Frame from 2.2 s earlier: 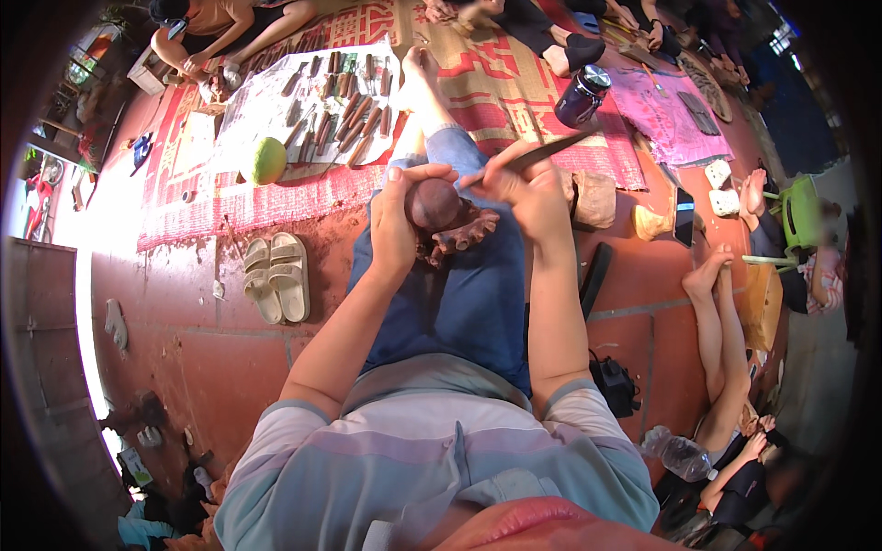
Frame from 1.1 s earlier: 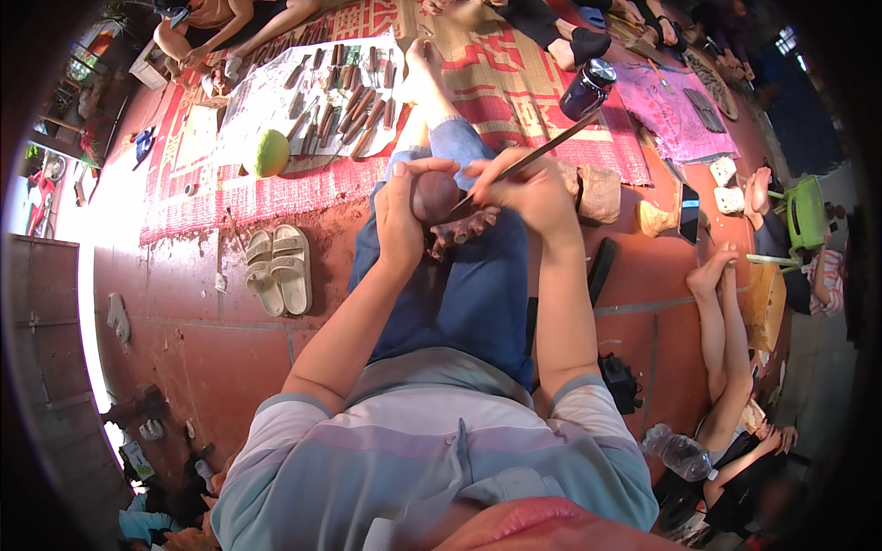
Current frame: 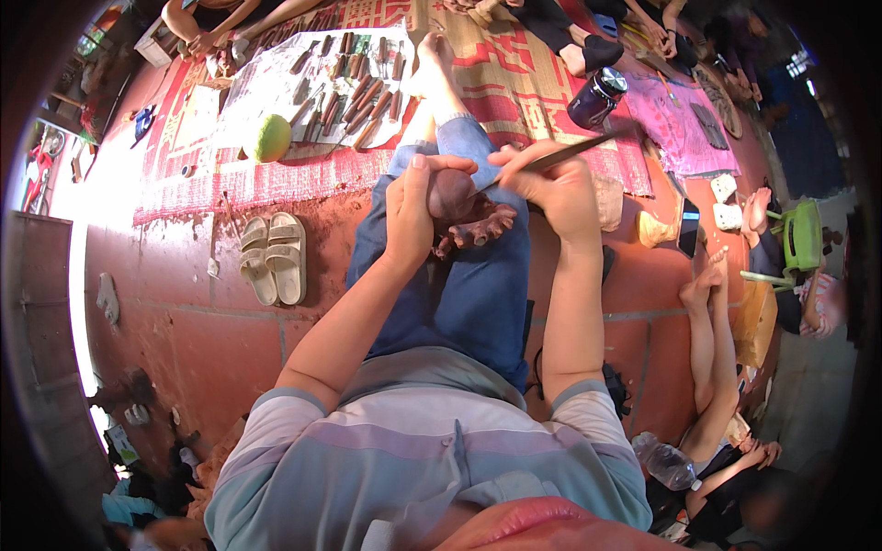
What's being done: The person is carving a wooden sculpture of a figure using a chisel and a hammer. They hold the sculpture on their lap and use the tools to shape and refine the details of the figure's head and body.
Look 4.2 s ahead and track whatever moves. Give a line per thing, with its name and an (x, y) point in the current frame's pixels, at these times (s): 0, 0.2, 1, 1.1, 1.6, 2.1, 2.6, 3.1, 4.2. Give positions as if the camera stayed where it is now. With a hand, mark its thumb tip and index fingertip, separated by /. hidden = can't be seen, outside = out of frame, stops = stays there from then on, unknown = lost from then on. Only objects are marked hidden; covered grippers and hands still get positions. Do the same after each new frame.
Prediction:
long flat metal chisel: (549, 161) (546, 171) (541, 169) (592, 154) (595, 156) (571, 153) (564, 160) (587, 152) (644, 154)
right hand: (501, 177)/(507, 169) (485, 204)/(491, 190) (482, 202)/(489, 195) (534, 148)/(542, 141) (531, 154)/(539, 144) (501, 171)/(510, 164) (504, 179)/(508, 172) (514, 157)/(520, 149) (580, 122)/(586, 119)

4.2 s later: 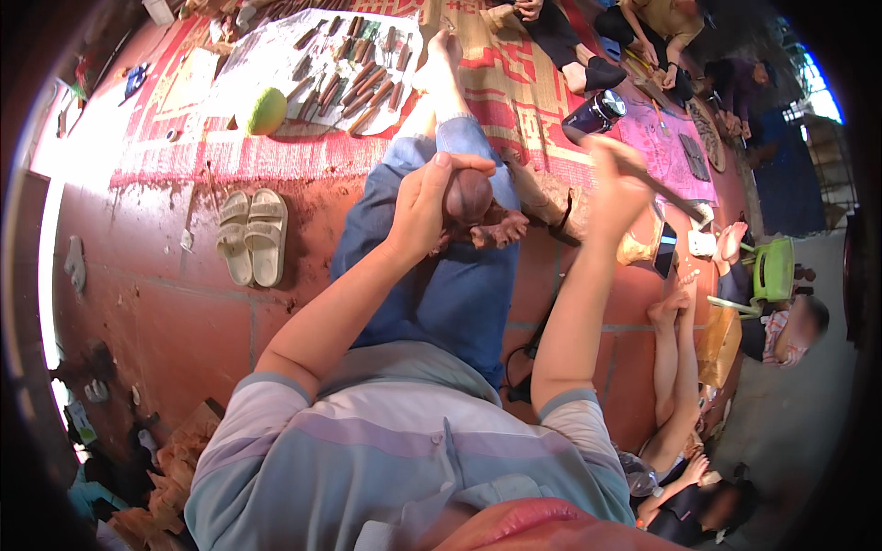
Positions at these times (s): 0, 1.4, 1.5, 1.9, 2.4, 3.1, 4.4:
carved wooden figure: (474, 209) (527, 222) (526, 223) (502, 210) (500, 209) (494, 208) (492, 156)
long flat metal chisel: (645, 179) (594, 251) (593, 254) (577, 256) (570, 255) (591, 257) (607, 80)
left hand: (438, 151)/(483, 167) (335, 320)/(331, 333) (339, 305)/(342, 314) (402, 291)/(390, 241) (459, 292)/(447, 238) (409, 318)/(420, 300) (358, 280)/(330, 249)
right hand: (591, 141)/(596, 139) (568, 230)/(561, 218) (566, 232)/(559, 219) (549, 237)/(547, 229) (544, 249)/(546, 235) (577, 229)/(568, 213) (594, 63)/(578, 54)

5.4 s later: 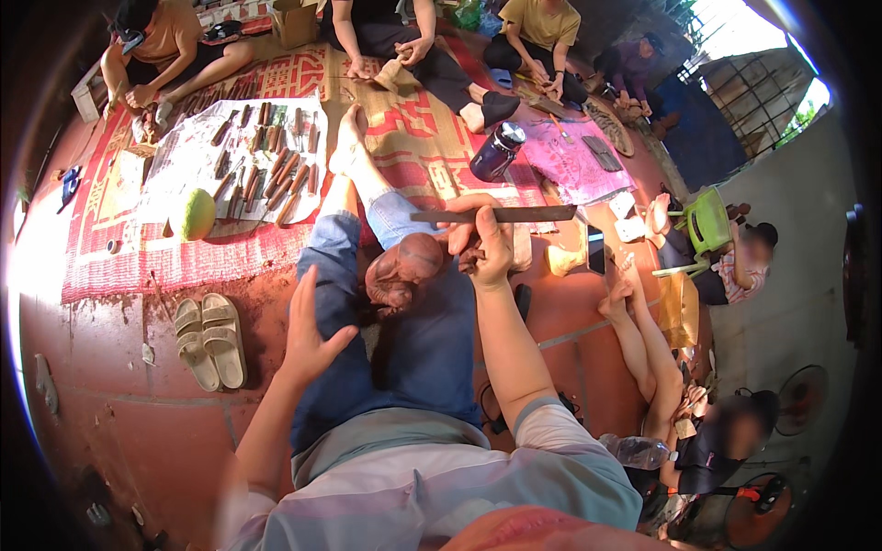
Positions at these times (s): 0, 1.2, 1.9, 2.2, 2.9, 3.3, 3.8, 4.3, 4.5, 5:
long flat metal chisel: (493, 215) (456, 160) (467, 162) (496, 153) (462, 157) (453, 172) (451, 154) (445, 166) (471, 138) (437, 140)
left hand: (354, 331)/(313, 270) (425, 273)/(419, 237) (431, 279)/(419, 234) (433, 280)/(424, 228) (392, 221)/(412, 237) stops
right hand: (493, 207)/(450, 206) (431, 206)/(437, 199) (440, 213)/(445, 199) (459, 181)/(462, 179) (424, 221)/(426, 210) (423, 237)/(428, 224) (420, 215)/(426, 208) (420, 228)/(424, 215) (430, 198)/(434, 190) (417, 219)/(420, 207)

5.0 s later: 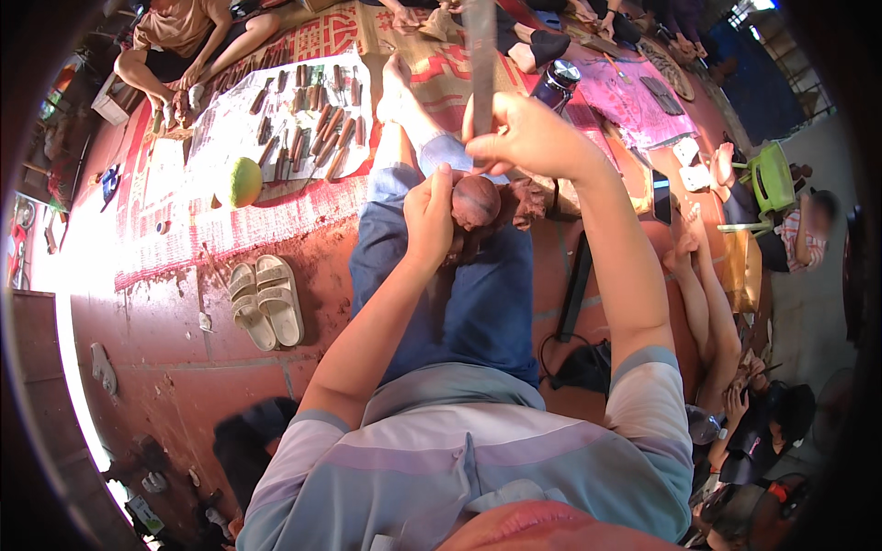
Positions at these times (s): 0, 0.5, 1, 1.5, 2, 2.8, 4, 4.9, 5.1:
carved wooden figure: (478, 208) (481, 206) (477, 216) (476, 215) (468, 210) (488, 213) (507, 216) (465, 183) (465, 185)
long flat metal chisel: (481, 76) (522, 57) (544, 183) (539, 195) (541, 197) (563, 205) hidden hidden (633, 165)
left hand: (440, 164)/(467, 179) (442, 169)/(467, 179) (500, 178)/(497, 196) (471, 228)/(493, 199) (482, 162)/(491, 192) (496, 166)/(505, 191) (424, 271)/(403, 225) (459, 242)/(415, 188) (460, 244)/(434, 165)
right hand: (467, 161)/(469, 148) (489, 126)/(494, 121) (515, 181)/(516, 177) (507, 193)/(508, 189) (510, 193)/(513, 189) (526, 195)/(525, 182) (544, 192)/(539, 180) (513, 134)/(504, 123) (593, 150)/(596, 140)

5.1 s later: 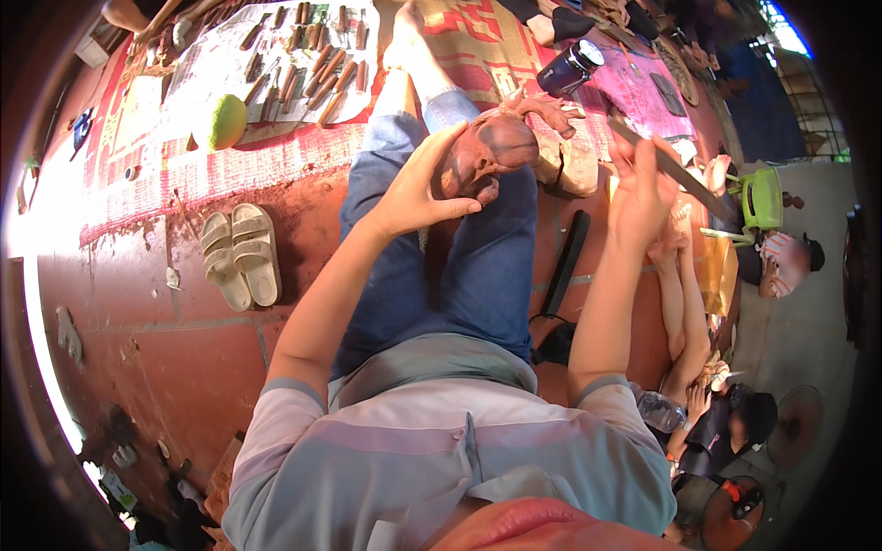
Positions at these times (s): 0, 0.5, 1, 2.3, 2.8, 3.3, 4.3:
long flat metal chisel: (668, 168) (546, 237) (560, 231) (556, 203) (574, 207) (549, 199) (567, 193)
left hand: (476, 211)/(459, 122) (484, 213)/(470, 121) (498, 189)/(476, 123) (477, 214)/(448, 141) stops
right hand: (633, 143)/(637, 134) (493, 201)/(492, 200) (503, 187)/(500, 184) (501, 187)/(504, 190) (508, 185)/(512, 179) (502, 187)/(509, 184) (509, 174)/(515, 169)

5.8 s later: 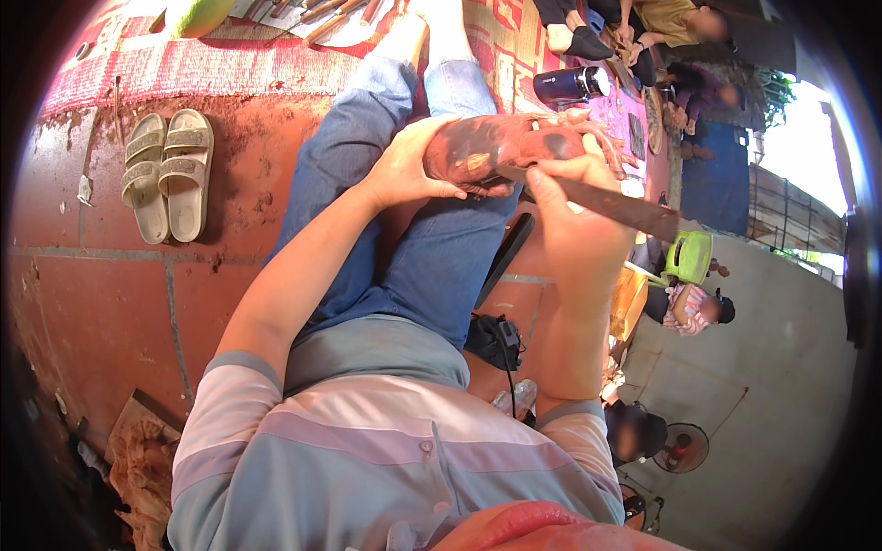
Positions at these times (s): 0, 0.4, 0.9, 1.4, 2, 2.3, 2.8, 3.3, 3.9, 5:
long flat metal chisel: (590, 197) (607, 187) (582, 195) (579, 213) (603, 193) (595, 196) (599, 180) (573, 183) (584, 170) (592, 221)
right hand: (546, 169)/(554, 171) (549, 162)/(557, 168) (535, 169)/(543, 170) (524, 175)/(536, 178) (545, 160)/(552, 161) (540, 162)/(548, 166) (544, 159)/(553, 162) (535, 156)/(545, 158) (539, 149)/(551, 149) (537, 180)/(548, 178)

